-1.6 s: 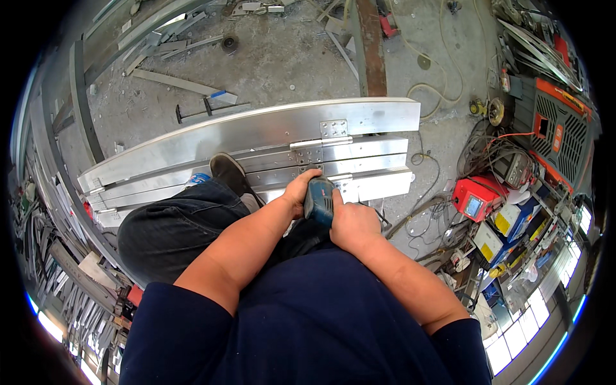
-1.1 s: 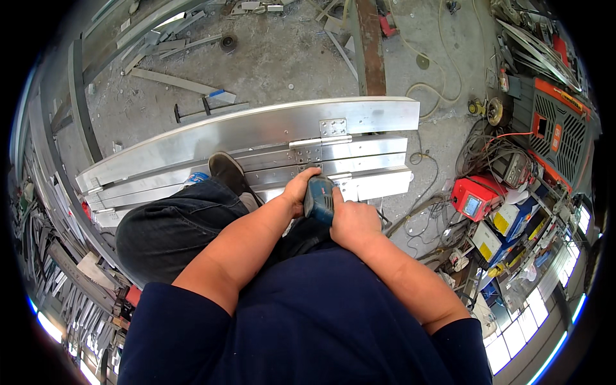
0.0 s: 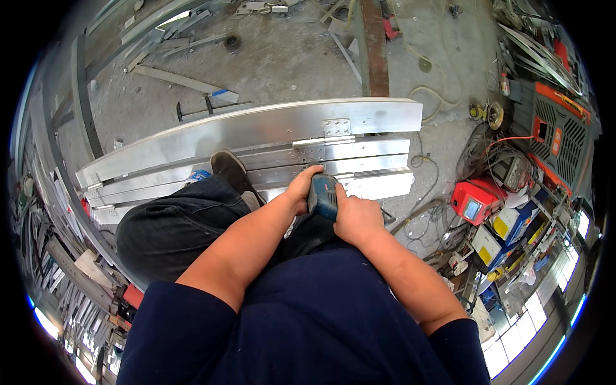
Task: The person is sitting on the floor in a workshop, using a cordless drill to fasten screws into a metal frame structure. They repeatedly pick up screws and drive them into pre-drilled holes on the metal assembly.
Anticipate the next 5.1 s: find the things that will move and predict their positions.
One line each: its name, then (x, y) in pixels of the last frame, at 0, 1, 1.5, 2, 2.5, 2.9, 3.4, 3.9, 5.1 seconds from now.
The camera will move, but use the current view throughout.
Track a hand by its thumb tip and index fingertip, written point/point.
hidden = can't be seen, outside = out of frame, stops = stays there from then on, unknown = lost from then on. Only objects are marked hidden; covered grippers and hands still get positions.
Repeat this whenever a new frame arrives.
blue and grey electric drill: (323, 195) (322, 204) (406, 250) (423, 280) (423, 286) (424, 284) (418, 264) (348, 218) (337, 203)
small metal screw: hidden hidden hidden hidden (360, 211) (363, 211) (356, 187) hidden hidden
left hand: (322, 166)/(329, 178) (300, 151)/(286, 156) (314, 171)/(321, 169) (342, 195)/(344, 196) (364, 199)/(356, 208) (363, 198)/(355, 208) (363, 173)/(358, 187) (321, 162)/(326, 167) (343, 176)/(332, 198)
right hand: (343, 220)/(342, 188) (341, 232)/(343, 201) (403, 284)/(407, 263) (414, 314)/(417, 289) (414, 320)/(416, 293) (414, 319)/(416, 294) (410, 302)/(418, 277) (359, 250)/(368, 217) (345, 232)/(356, 199)

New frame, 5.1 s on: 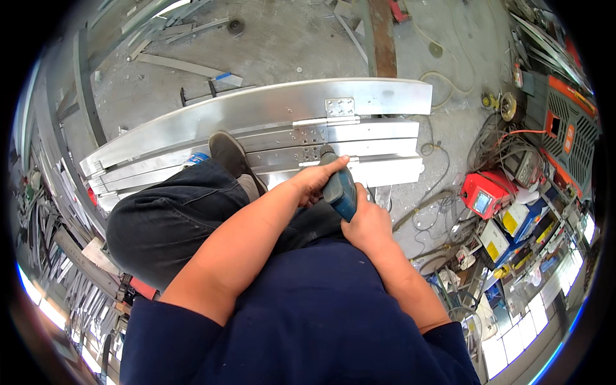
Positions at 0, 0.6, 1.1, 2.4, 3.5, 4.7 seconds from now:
left hand: (345, 158)/(333, 182) (336, 160)/(339, 171) (338, 156)/(342, 167) (337, 155)/(342, 167) (335, 151)/(342, 164) (343, 142)/(340, 159)

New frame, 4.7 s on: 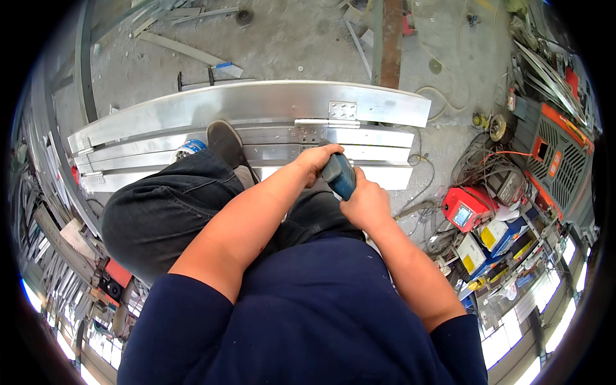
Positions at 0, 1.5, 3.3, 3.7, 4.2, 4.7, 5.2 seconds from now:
blue and grey electric drill: (339, 176) (410, 277) stops
small metal screw: hidden hidden (342, 166) (345, 179) stops
left hand: (344, 144)/(339, 160) (326, 185)/(331, 184) (328, 169)/(339, 160) (340, 176)/(345, 170) (343, 169)/(348, 165) (340, 172)/(343, 166) (346, 170)/(347, 171)
right hand: (349, 201)/(358, 175) (403, 308)/(405, 286) (411, 313)/(411, 285) (408, 311)/(409, 289) stops

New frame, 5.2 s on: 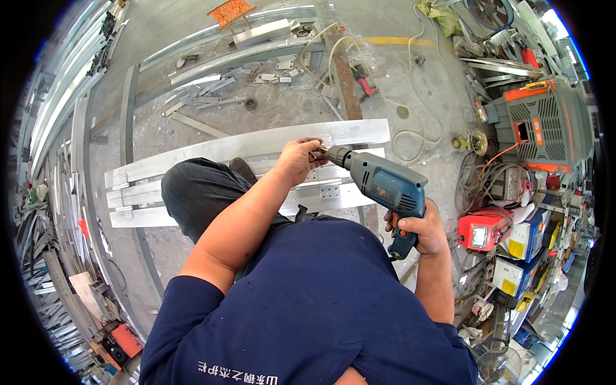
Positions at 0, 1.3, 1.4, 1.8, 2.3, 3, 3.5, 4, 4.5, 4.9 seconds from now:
blue and grey electric drill: (387, 184) (304, 177) (303, 175) (302, 175) (299, 176) (299, 183) (297, 178) (302, 179) stops
left hand: (318, 142)/(319, 143) (302, 169)/(305, 173) (300, 171)/(304, 175) (300, 173)/(304, 176) (301, 173)/(304, 176) (303, 167)/(295, 180) (305, 162)/(305, 172) (308, 164)/(309, 174) stops
right hand: (402, 225)/(395, 208) (315, 203)/(321, 175) (314, 200)/(319, 174) (313, 200)/(319, 173) (310, 201)/(316, 174) (311, 198)/(317, 173) (308, 191)/(313, 169) (316, 187)/(318, 169) (318, 183)/(318, 166) (318, 180)/(319, 164)

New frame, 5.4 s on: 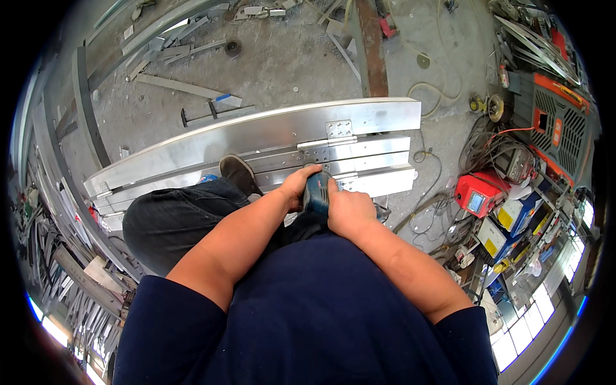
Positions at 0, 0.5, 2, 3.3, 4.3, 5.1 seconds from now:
blue and grey electric drill: (317, 193) (317, 192) (312, 179) (421, 224) (436, 262) (434, 259)
left hand: (320, 165)/(325, 178) (319, 164)/(324, 176) (311, 154)/(310, 163) (313, 132)/(304, 139) (347, 171)/(340, 159) (350, 173)/(337, 174)
right hand: (338, 210)/(337, 182) (338, 209)/(336, 181) (331, 204)/(333, 183) (422, 269)/(422, 239) (431, 301)/(432, 275) (427, 297)/(433, 270)

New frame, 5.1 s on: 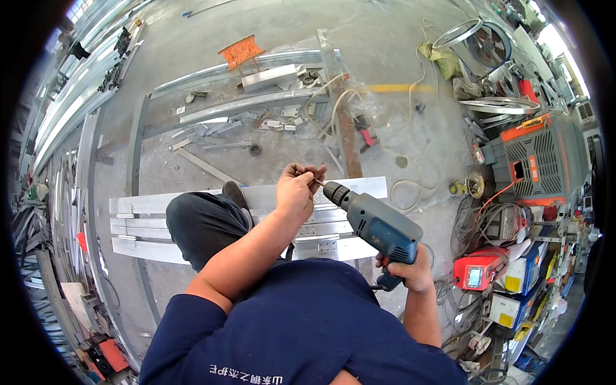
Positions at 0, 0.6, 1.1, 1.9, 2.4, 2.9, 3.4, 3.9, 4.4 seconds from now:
blue and grey electric drill: (380, 226) (368, 224) (322, 240) (312, 234) stops
left hand: (312, 173)/(304, 169) (316, 177)/(322, 180) (309, 227)/(312, 230) (310, 226)/(314, 228) (308, 225)/(313, 228) (309, 224)/(313, 227) (308, 220)/(313, 226) (317, 219)/(320, 228) (319, 220)/(320, 227)
right hand: (389, 268)/(387, 244) (376, 264)/(379, 238) (335, 264)/(339, 238) (323, 256)/(327, 230) (323, 256)/(327, 230) (321, 256)/(326, 230) (325, 254)/(330, 230) (323, 247)/(327, 225) (326, 245)/(327, 224)

